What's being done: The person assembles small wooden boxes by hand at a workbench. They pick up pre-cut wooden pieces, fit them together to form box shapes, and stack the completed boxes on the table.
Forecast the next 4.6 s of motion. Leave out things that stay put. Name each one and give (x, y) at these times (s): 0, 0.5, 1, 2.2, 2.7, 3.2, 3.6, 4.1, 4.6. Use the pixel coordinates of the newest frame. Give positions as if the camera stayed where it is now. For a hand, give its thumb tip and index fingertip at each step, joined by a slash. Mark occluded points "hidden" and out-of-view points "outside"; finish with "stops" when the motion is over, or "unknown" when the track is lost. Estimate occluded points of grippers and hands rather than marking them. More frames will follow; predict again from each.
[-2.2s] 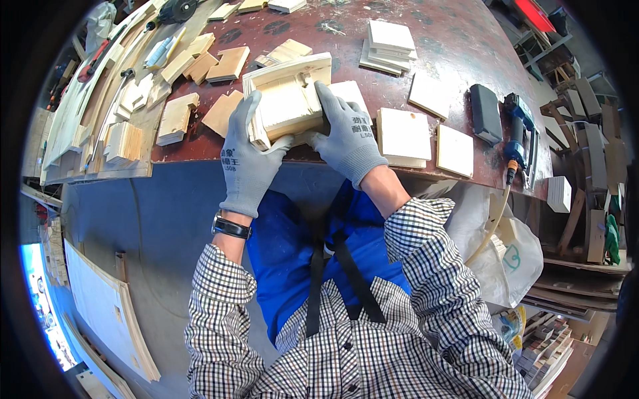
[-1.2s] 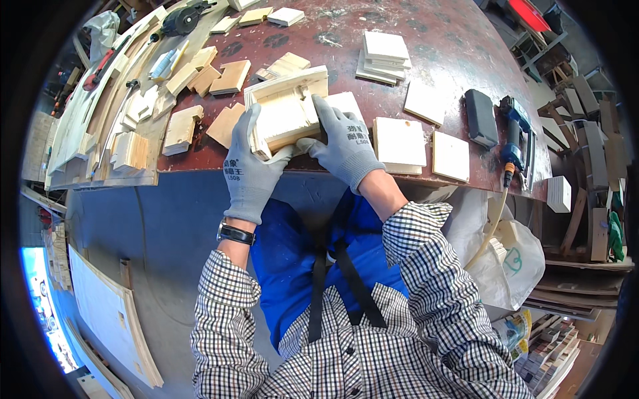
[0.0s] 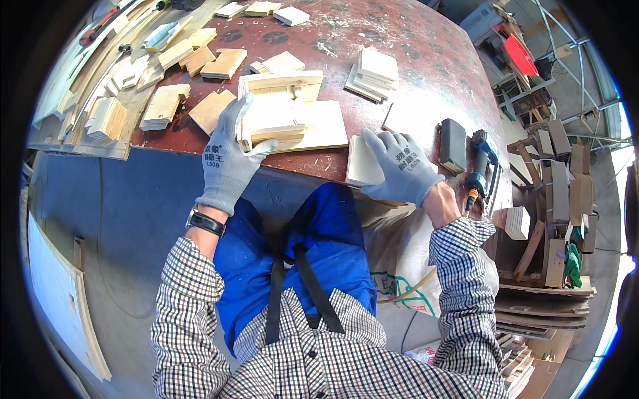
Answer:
stack of plywood squares: (367, 160) (359, 150) (364, 159) (271, 108) (276, 100) (276, 100) (252, 115) (234, 125) (238, 123)
left hand: (274, 142)/(251, 97) (276, 144)/(242, 94) (278, 143)/(244, 93) (266, 149)/(247, 94) (215, 181)/(193, 133) (199, 192)/(179, 153) (276, 137)/(276, 71) (248, 158)/(277, 76) (256, 160)/(273, 74)
right hand: (366, 185)/(369, 130) (363, 174)/(357, 121) (351, 185)/(376, 137) (267, 136)/(260, 81) (356, 111)/(348, 97) (313, 145)/(339, 110) (281, 142)/(302, 109) (272, 156)/(284, 116) (276, 155)/(288, 115)

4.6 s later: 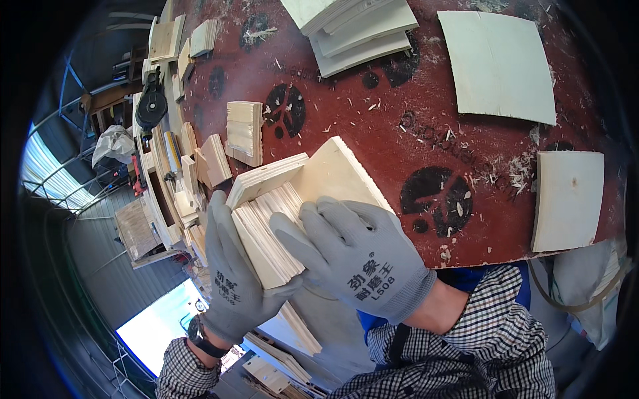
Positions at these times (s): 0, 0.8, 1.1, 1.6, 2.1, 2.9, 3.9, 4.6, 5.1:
stack of plywood squares: (266, 242) (261, 230) (264, 225) (263, 237) (258, 245) (259, 232) (283, 192) (278, 196) (273, 199)
left hand: (302, 280)/(225, 207) (246, 272)/(213, 199) (221, 211)/(233, 176) (265, 227)/(236, 191) (219, 218)/(242, 192) (233, 222)/(230, 184) (241, 190)/(239, 160) (246, 190)/(236, 163) (244, 194)/(230, 169)
right hand: (314, 269)/(290, 216) (328, 249)/(309, 187) (320, 255)/(304, 192) (311, 270)/(303, 201) (311, 282)/(303, 206) (331, 251)/(307, 196) (335, 216)/(306, 187) (333, 224)/(304, 192) (325, 224)/(300, 196)

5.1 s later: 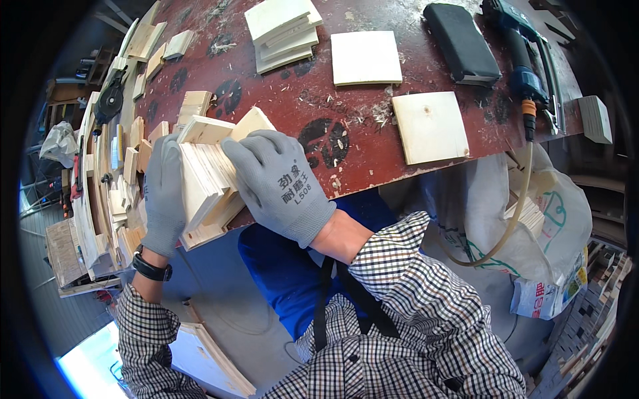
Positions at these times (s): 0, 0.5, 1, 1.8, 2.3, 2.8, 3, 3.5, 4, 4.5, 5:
stack of plywood squares: (201, 183) (206, 182) (195, 186) (181, 201) (179, 204) (180, 203) (185, 200) (182, 199) (181, 198) (179, 194) (201, 187)
plywood square with a knot: (430, 127) (429, 121) (385, 183) (234, 250) (225, 273) (230, 261) (235, 255) (230, 250) (227, 248) (225, 246) (236, 233)
left hand: (181, 166)/(175, 142) (185, 166)/(181, 139) (170, 154)/(182, 137) (153, 164)/(169, 151) (194, 201)/(168, 155) (197, 200)/(169, 156) (181, 177)/(170, 151) (158, 160)/(175, 152) (162, 159)/(175, 154) (162, 158)/(174, 147) (176, 154)/(184, 143)
right hand: (243, 181)/(229, 143) (415, 149)/(465, 113) (386, 185)/(389, 167) (239, 291)/(236, 273) (237, 310)/(230, 288) (230, 283)/(235, 268) (232, 281)/(234, 267) (226, 278)/(235, 272) (226, 274)/(230, 273) (221, 273)/(230, 271) (232, 252)/(242, 270)

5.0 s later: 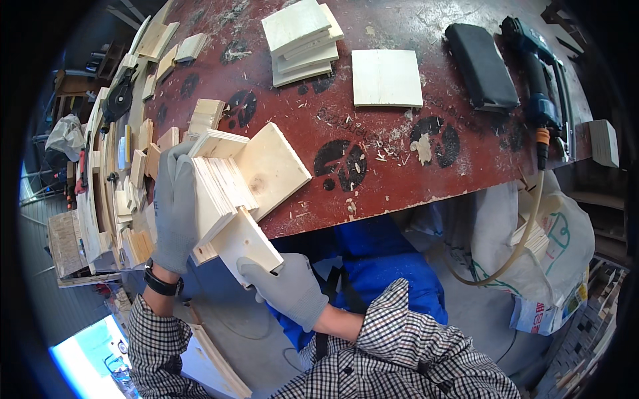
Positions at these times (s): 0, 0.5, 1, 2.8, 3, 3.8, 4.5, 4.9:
stack of plywood squares: (212, 198) (212, 193) (215, 188) (214, 184) (216, 185) (214, 187) (213, 188) (208, 193)
plywood square with a knot: (246, 245) (256, 234) (253, 231) (326, 199) (307, 207) (281, 213) (274, 217) (276, 206)
plain plywood square: (386, 78) (386, 78) (386, 78) (290, 210) (273, 215) (256, 223) (246, 224) hidden
left hand: (187, 163)/(195, 151) (209, 214)/(184, 167) (239, 233)/(199, 180) (227, 214)/(199, 174) (228, 215)/(199, 171) (224, 221)/(197, 175) (212, 226)/(199, 175) (207, 227)/(197, 178)
right hand: (241, 265)/(250, 281) (254, 245)/(256, 253) (260, 244)/(258, 247) (364, 212)/(351, 187) (319, 220)/(327, 194) (277, 222)/(290, 206) (280, 220)/(276, 202) (292, 214)/(287, 196)

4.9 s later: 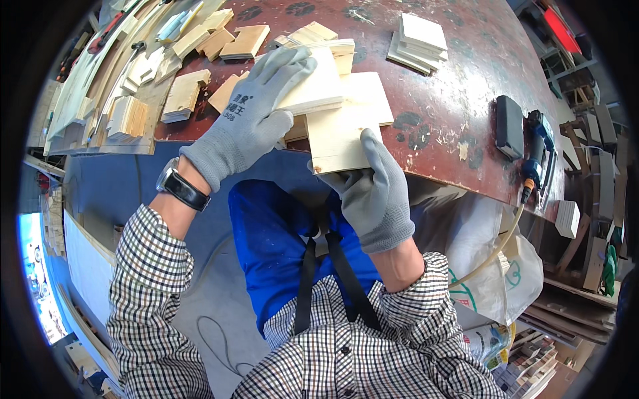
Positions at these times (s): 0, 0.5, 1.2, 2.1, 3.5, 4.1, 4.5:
stack of plywood squares: (312, 83) (314, 81) (308, 82) (308, 82) (298, 84) (295, 82) (286, 77)
plywood square with a knot: (343, 136) (340, 135) (334, 136) (305, 140) (451, 129) stops
left hand: (282, 111)/(308, 65) (281, 113)/(305, 66) (280, 115)/(303, 66) (278, 113)/(303, 67) (285, 115)/(301, 61) (282, 111)/(297, 58) (268, 101)/(289, 50)
right hand: (363, 146)/(352, 135) (357, 132)/(344, 128) (355, 133)/(350, 122) (322, 136)/(320, 126) (463, 127)/(466, 117) stops

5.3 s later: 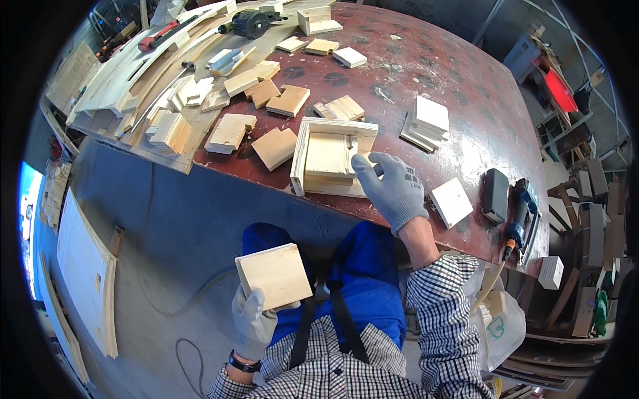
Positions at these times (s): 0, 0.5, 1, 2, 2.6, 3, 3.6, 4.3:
stack of plywood squares: (274, 277) (277, 300) (286, 300) (296, 303) (292, 305) (272, 293) (334, 154) (333, 152)
plywood square with a knot: (451, 201) (451, 201) (451, 201) (449, 205) (344, 148) (332, 161) hidden hidden
plain plywood square: (449, 204) (449, 204) (449, 204) (446, 209) (323, 158) hidden hidden hidden
notched wooden block: (330, 155) (339, 158) (477, 155) (479, 174) stops
left hand: (253, 289)/(260, 269) (259, 312)/(265, 293) (266, 309)/(273, 286) (281, 315)/(284, 293) (284, 320)/(275, 298) (255, 310)/(256, 287) (328, 187)/(340, 142) (317, 176)/(329, 118)
right hand: (358, 162)/(376, 163) (357, 155)/(357, 164) (486, 159)/(483, 165) (441, 214)/(467, 196) (344, 146)/(355, 148) (346, 160)/(360, 157) (373, 154)/(370, 145) (332, 181)/(364, 135)

